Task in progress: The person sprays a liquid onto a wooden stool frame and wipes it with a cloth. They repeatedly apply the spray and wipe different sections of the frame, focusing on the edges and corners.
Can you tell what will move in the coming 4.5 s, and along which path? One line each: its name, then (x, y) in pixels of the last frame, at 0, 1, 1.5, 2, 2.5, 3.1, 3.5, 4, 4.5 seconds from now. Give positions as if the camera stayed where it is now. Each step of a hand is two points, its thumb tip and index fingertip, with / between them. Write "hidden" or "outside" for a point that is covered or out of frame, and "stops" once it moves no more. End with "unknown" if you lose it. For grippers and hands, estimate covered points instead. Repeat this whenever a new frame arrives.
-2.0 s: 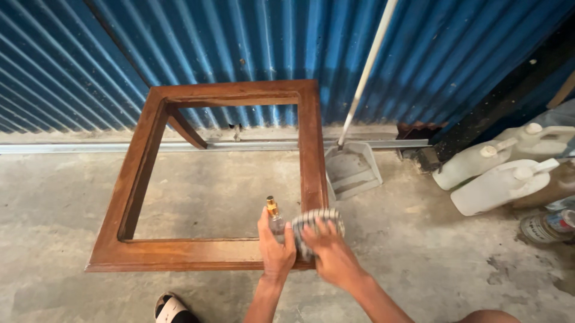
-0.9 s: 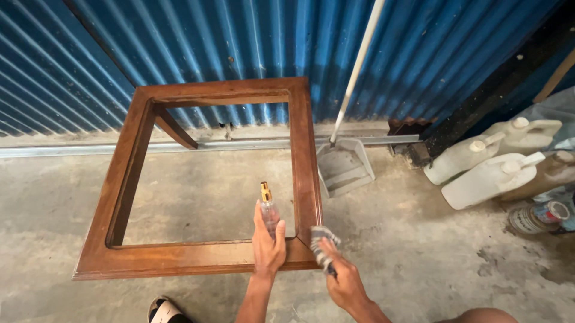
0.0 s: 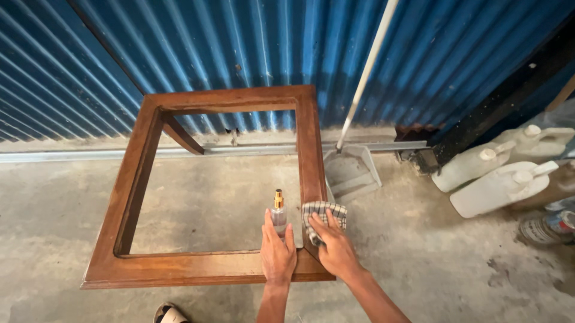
small clear spray bottle with gold nozzle: (279, 214) (282, 225) (283, 226) (285, 227) (286, 227) (286, 228) stops
checkered cloth: (324, 220) (318, 210) (314, 203) (312, 205) (312, 205) (313, 197) (319, 178) (315, 167) (317, 172)
left hand: (290, 226)/(266, 209) (292, 237)/(270, 221) (293, 239)/(271, 222) (294, 240)/(273, 223) (295, 241)/(273, 224) (295, 242)/(273, 225) stops
right hand: (326, 243)/(312, 218) (316, 233)/(302, 211) (311, 223)/(300, 201) (316, 224)/(301, 202) (319, 228)/(300, 207) (318, 217)/(297, 199) (319, 198)/(309, 175) (320, 180)/(308, 162) (321, 188)/(310, 167)

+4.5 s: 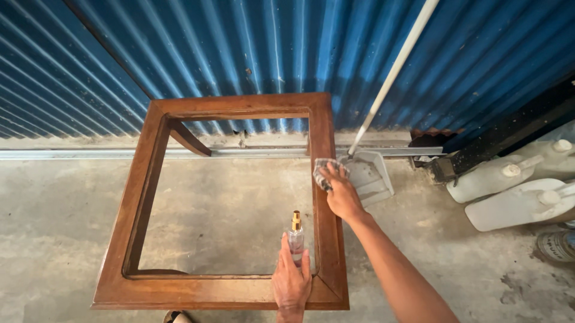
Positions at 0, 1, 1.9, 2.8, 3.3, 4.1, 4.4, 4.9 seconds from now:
checkered cloth: (329, 172) (324, 173) (328, 160) (321, 163) (326, 146) (324, 145) (326, 173) (325, 153)
right hand: (333, 190)/(321, 168) (322, 187)/(309, 170) (329, 177)/(320, 154) (321, 181)/(305, 166) (325, 163)/(320, 141) (325, 161)/(321, 139) (327, 190)/(316, 169) (325, 170)/(317, 148)

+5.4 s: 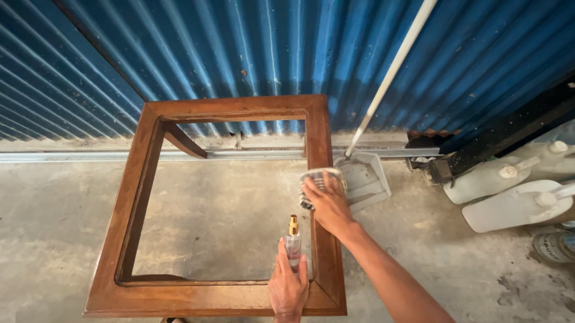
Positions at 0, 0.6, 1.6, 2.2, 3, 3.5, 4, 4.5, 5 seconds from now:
checkered cloth: (323, 185) (326, 164) (325, 175) (321, 172) (318, 183) (329, 191) (321, 178) (327, 207) (325, 179)
right hand: (322, 203)/(305, 185) (328, 179)/(327, 154) (329, 194)/(325, 169) (320, 185)/(306, 168) (317, 197)/(298, 185) (331, 212)/(322, 185) (319, 195)/(303, 176) (325, 227)/(312, 203) (324, 198)/(318, 175)

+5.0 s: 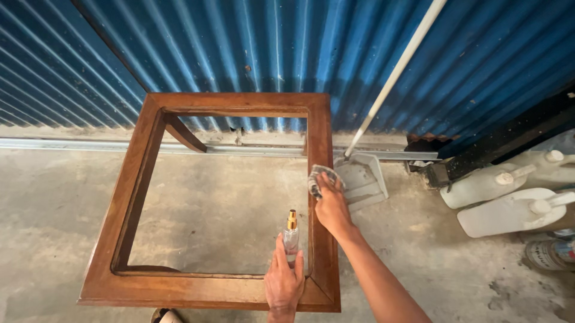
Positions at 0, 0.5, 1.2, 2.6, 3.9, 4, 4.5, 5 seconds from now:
checkered cloth: (324, 180) (322, 212) (326, 220) (329, 209) (325, 225) (326, 218) (328, 246) (329, 253)
right hand: (323, 199)/(318, 176) (319, 236)/(305, 214) (325, 242)/(315, 215) (332, 233)/(325, 204) (328, 245)/(309, 225) (331, 238)/(315, 214) (327, 266)/(308, 244) (329, 278)/(319, 247)

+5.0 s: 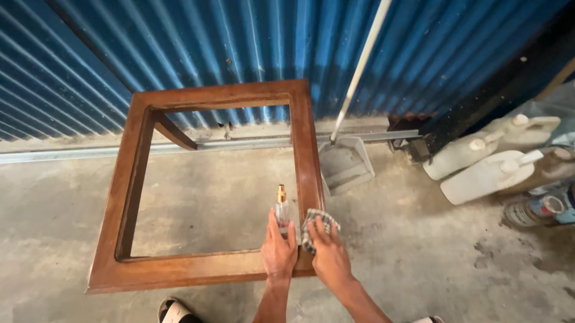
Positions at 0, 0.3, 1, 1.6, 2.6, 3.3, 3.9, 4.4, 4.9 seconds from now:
small clear spray bottle with gold nozzle: (282, 210) (281, 208) (278, 205) (271, 202) stops
checkered cloth: (320, 228) (318, 227) (320, 239) (316, 250) (323, 244) (327, 256) (329, 255) (323, 246) (317, 246)
right hand: (321, 251)/(311, 223) (314, 244)/(299, 227) (315, 257)/(300, 237) (314, 272)/(297, 249) (327, 268)/(320, 236) (328, 282)/(329, 248) (328, 273)/(330, 246) (325, 273)/(321, 241) (317, 267)/(299, 244)

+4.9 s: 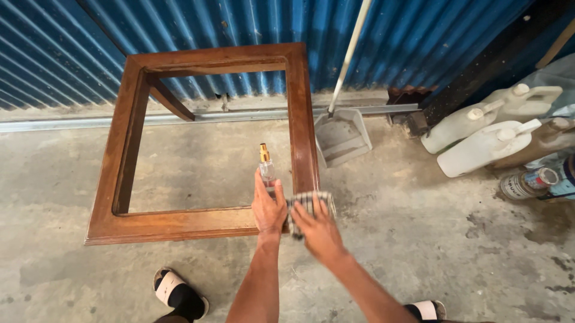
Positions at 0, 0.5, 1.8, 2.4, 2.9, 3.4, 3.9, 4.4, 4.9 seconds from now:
checkered cloth: (311, 210) (309, 207) (319, 225) (317, 225) (315, 200) (311, 193) (310, 201) (313, 203) (317, 176)
right hand: (311, 229)/(294, 208) (309, 230)/(290, 211) (326, 250)/(318, 217) (321, 250)/(316, 218) (318, 224)/(316, 194) (315, 214)/(299, 188) (308, 213)/(292, 195) (315, 227)/(305, 197) (323, 192)/(317, 169)

